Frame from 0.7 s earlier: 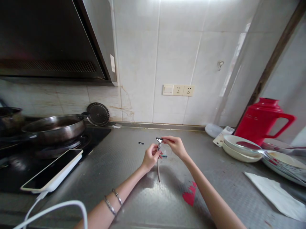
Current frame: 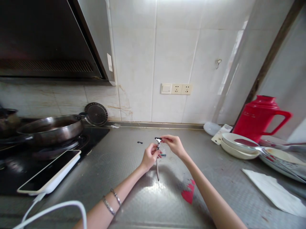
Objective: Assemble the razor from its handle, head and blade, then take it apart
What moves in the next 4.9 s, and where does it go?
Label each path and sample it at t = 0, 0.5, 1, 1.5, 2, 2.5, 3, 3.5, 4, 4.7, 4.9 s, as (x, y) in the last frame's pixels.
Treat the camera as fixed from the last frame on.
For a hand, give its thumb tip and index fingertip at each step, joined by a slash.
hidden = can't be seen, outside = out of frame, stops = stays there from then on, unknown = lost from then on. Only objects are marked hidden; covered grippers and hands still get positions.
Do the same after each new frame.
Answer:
silver and black razor handle: (158, 146) (159, 146) (158, 146) (151, 146) (153, 148) (151, 157) stops
black and teal razor cartridge: (158, 138) (159, 138) (158, 138) (146, 135) (152, 138) (150, 148) stops
black and teal razor cartridge: (140, 142) (140, 142) (140, 142) (140, 142) (140, 142) (140, 142) (140, 142) (141, 142) (141, 142) (146, 139) (154, 141)
left hand: (161, 150)/(159, 148) (162, 150)/(160, 149) (161, 149)/(160, 147) (155, 143)/(152, 143) unknown
right hand: (163, 139)/(160, 139) (164, 139)/(160, 139) (163, 139)/(160, 138) (153, 149)/(156, 153) (154, 152)/(155, 159) (153, 159)/(155, 164) (153, 156)/(156, 162) (162, 149)/(163, 154) (164, 149)/(164, 153) (164, 145)/(164, 149) (163, 142)/(162, 144)

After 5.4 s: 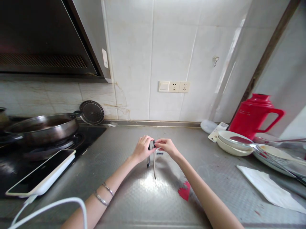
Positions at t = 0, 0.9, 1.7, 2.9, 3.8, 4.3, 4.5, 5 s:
silver and black razor handle: (149, 158) (149, 158) (149, 158) (149, 158) (168, 147) (199, 155) stops
black and teal razor cartridge: (148, 147) (148, 147) (148, 147) (148, 147) (165, 135) (193, 146) stops
black and teal razor cartridge: (154, 143) (155, 142) (160, 148) (159, 151) hidden hidden hidden hidden
white toothbrush: (154, 163) (154, 163) (154, 163) (154, 163) (154, 163) (154, 163) (156, 163) (170, 160)
left hand: (156, 148)/(155, 141) (151, 142)/(151, 145) (150, 148)/(145, 153) (151, 156)/(148, 158) (159, 150)/(155, 156) (156, 159)/(154, 160) (155, 158)/(153, 160) (166, 155)/(164, 156)
right hand: (155, 144)/(154, 144) (157, 143)/(155, 141) (163, 148)/(162, 150) (162, 149)/(160, 149) (167, 143)/(167, 143) (199, 152)/(197, 152) (200, 152)/(198, 152) (166, 147)/(166, 145)

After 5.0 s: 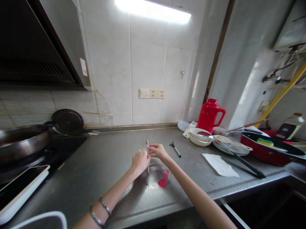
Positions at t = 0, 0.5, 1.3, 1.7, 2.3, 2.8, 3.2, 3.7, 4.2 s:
white toothbrush: (148, 156) (173, 145) (183, 150) stops
clear plastic cartridge case: (144, 152) (145, 152) (143, 151) (145, 151) (160, 156) (187, 148) stops
left hand: (148, 155)/(146, 156) (148, 153)/(146, 150) (141, 155)/(141, 146) (144, 155)/(144, 146) (159, 161)/(159, 147) (143, 153)/(144, 147) (140, 154)/(140, 148) (133, 153)/(134, 148) (113, 155)/(111, 151)
right hand: (148, 147)/(148, 146) (169, 142)/(169, 142) (180, 147)/(180, 147) (177, 144)/(175, 143) (164, 162)/(159, 153) (192, 151)/(186, 145) (191, 152)/(185, 146) (189, 147)/(184, 142) (163, 145)/(161, 142)

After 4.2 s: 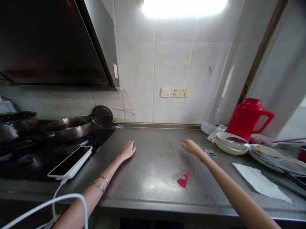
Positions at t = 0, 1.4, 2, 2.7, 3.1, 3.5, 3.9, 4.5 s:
silver and black razor handle: hidden hidden (197, 152) (165, 147) (158, 151) (150, 151) stops
black and teal razor cartridge: (193, 145) (193, 145) (192, 145) (159, 139) (155, 142) (150, 143) stops
white toothbrush: (208, 150) (208, 150) (208, 150) (208, 150) (208, 150) (208, 150) (205, 153) (200, 152)
left hand: (135, 147)/(134, 143) (131, 149)/(130, 145) (136, 146)/(137, 145) (166, 144)/(163, 150) (158, 147)/(156, 152) (151, 148)/(149, 151) (151, 148)/(147, 153) (151, 151)/(149, 155)
right hand: (183, 145)/(181, 141) (195, 149)/(192, 146) (201, 155)/(199, 156) (167, 150)/(165, 152) (166, 150)/(166, 154) (197, 152)/(196, 155) (207, 154)/(210, 157) (200, 154)/(203, 160)

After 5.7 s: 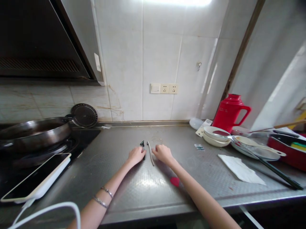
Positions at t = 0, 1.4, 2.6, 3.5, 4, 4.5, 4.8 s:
black and teal razor cartridge: (142, 143) (142, 143) (142, 143) (142, 143) (142, 143) (138, 140) (136, 138)
clear plastic cartridge case: (199, 147) (172, 144) (156, 148) stops
left hand: (145, 150)/(143, 154) (136, 146)/(136, 148) (135, 147)/(135, 149) (128, 147)/(126, 144) (129, 146)/(127, 144) (147, 147)/(144, 147) (145, 146)/(144, 147)
right hand: (154, 149)/(157, 152) (170, 147)/(171, 140) (152, 152)/(154, 143) (169, 144)/(169, 142) stops

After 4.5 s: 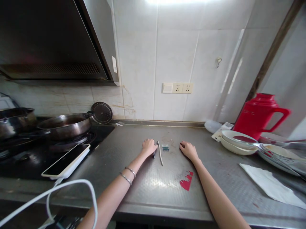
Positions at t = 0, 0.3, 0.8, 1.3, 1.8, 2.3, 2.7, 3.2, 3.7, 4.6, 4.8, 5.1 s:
silver and black razor handle: (154, 153) (154, 151) (138, 139) (134, 142) (133, 142) (142, 143) (147, 145) (149, 146) (150, 145) (152, 145) stops
black and teal razor cartridge: (149, 138) (146, 136) (143, 133) (139, 139) (138, 139) (134, 137) stops
white toothbrush: (160, 153) (160, 153) (160, 153) (160, 153) (160, 153) (160, 153) (160, 153) (160, 153) (165, 141) stops
left hand: (157, 145)/(154, 145) (155, 145)/(154, 146) (141, 133)/(142, 137) (138, 137)/(138, 141) (138, 138)/(137, 141) (143, 137)/(147, 138) (148, 141)/(151, 139) (153, 141)/(152, 140) (155, 143)/(153, 141) (156, 144)/(154, 144) (156, 145)/(154, 145) (157, 146)/(156, 146)
right hand: (181, 146)/(180, 144) (181, 145)/(179, 145) (181, 146)/(180, 145) (181, 145)/(180, 144) (181, 146)/(180, 144) (181, 145)/(180, 144) (182, 145)/(181, 142) (159, 152)/(164, 156) (167, 145)/(168, 149) (170, 141)/(166, 141) stops

